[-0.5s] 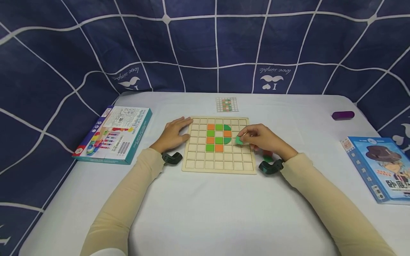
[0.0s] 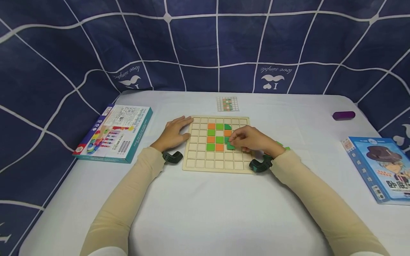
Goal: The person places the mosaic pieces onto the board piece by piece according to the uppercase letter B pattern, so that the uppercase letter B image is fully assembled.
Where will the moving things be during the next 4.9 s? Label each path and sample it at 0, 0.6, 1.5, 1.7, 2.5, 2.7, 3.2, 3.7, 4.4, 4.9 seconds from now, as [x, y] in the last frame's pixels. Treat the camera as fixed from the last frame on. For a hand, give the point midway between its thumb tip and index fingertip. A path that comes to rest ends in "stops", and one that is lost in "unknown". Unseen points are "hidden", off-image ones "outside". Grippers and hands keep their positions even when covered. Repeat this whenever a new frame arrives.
orange square tile: [269, 152] [269, 152] [269, 152] [269, 152] [269, 152] [269, 152] [266, 149] [265, 146] [244, 143] [225, 147]
right hand: [229, 145] [226, 148] [237, 146] [247, 144] [273, 151] [272, 152] [269, 151] [267, 148] [246, 145] [228, 149]

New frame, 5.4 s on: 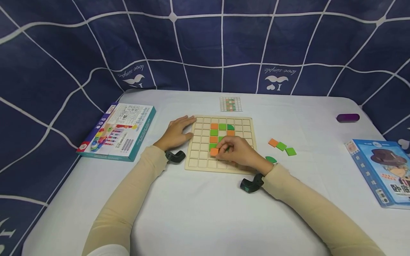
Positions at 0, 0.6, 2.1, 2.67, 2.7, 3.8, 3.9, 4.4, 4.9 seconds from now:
light green square tile: [291, 151] [291, 151] [291, 151] [291, 151] [291, 151] [291, 152] [291, 152] [280, 147] [256, 152]
right hand: [215, 155] [213, 158] [266, 142] [293, 144] [293, 144] [297, 154] [296, 154] [283, 150] [259, 155]

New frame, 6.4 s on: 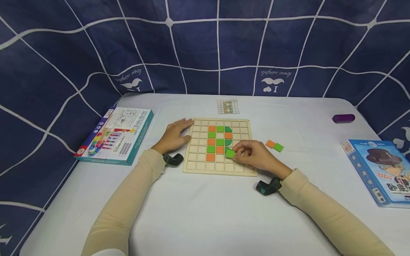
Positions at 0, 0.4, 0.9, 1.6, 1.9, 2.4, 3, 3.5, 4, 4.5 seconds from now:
light green square tile: [279, 147] [279, 147] [279, 147] [279, 147] [279, 147] [279, 148] [280, 148] [270, 140] [253, 138] [237, 143]
right hand: [232, 157] [231, 160] [236, 155] [274, 139] [280, 143] [282, 150] [283, 149] [273, 142] [255, 139] [241, 145]

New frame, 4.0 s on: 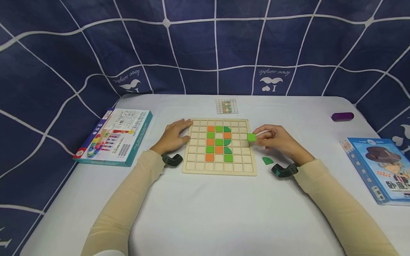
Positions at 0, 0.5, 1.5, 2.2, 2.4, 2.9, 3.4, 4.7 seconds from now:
light green square tile: [252, 137] [236, 143] [213, 163] [209, 166] stops
right hand: [254, 139] [240, 145] [215, 166] [210, 170] [210, 170] [212, 166] [235, 139] [271, 141]

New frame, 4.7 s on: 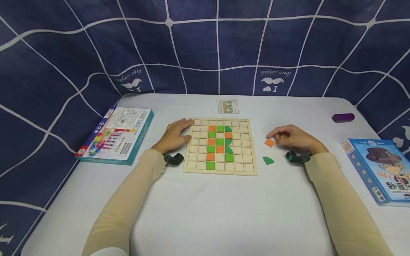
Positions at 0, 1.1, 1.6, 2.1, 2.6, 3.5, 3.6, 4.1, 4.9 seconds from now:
orange square tile: [270, 143] [263, 138] [246, 142] [229, 149] [221, 161] [219, 165] stops
right hand: [272, 141] [266, 140] [249, 143] [231, 152] [224, 162] [222, 170] [222, 169] [226, 164] [263, 155]

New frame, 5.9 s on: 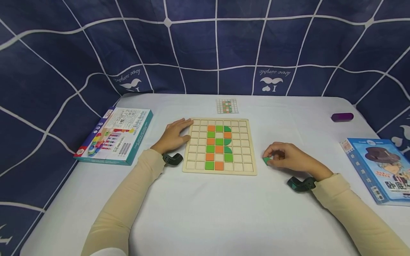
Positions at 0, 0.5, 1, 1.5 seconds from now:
dark green quarter-circle tile: [267, 160] [261, 160] [243, 162] hidden
right hand: [266, 163] [261, 160] [246, 163] unknown

